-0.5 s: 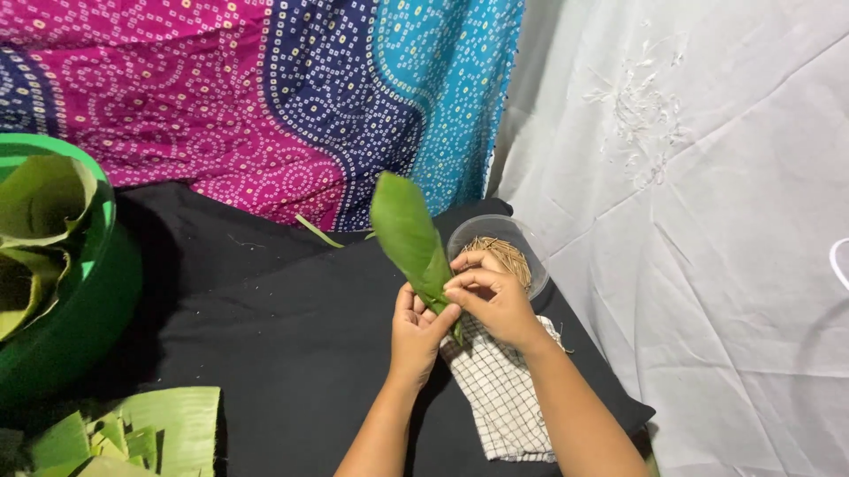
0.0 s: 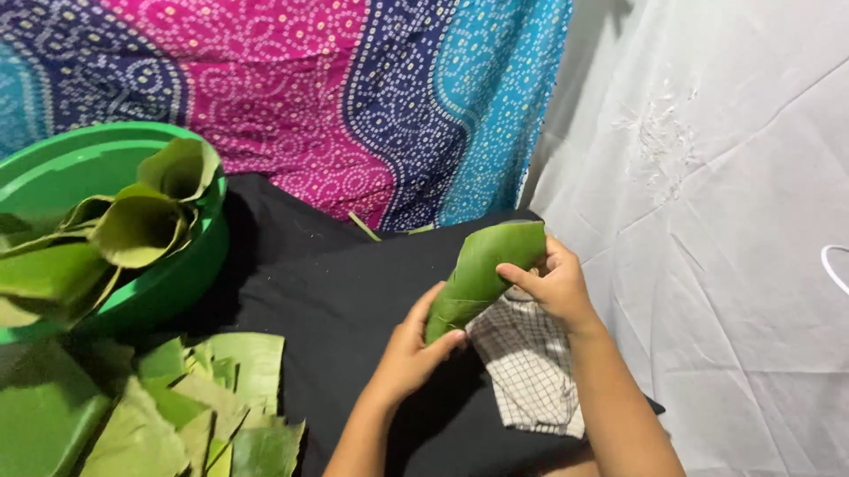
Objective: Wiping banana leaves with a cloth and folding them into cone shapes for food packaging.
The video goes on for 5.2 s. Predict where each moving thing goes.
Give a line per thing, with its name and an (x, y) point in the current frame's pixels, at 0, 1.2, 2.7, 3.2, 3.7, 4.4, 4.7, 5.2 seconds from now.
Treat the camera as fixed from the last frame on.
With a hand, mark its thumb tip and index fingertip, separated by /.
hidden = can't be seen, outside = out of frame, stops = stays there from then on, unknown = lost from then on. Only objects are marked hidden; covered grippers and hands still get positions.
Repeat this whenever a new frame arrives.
green banana leaf cone: (478, 276) (390, 376) (399, 402) (397, 382) (405, 368) (440, 356) (423, 373) (395, 383)
left hand: (457, 341)/(444, 287) (345, 350)/(353, 329) (375, 353)/(391, 350) (369, 360)/(372, 332) (424, 408)/(430, 394) (373, 375)/(370, 352) (336, 367)/(344, 372) (354, 367)/(347, 339)
right hand: (505, 273)/(508, 244) (414, 434)/(407, 423) (415, 421)/(396, 423) (440, 411)/(416, 387) (461, 392)/(451, 359) (477, 400)/(467, 362) (462, 405)/(446, 377) (442, 426)/(435, 391)

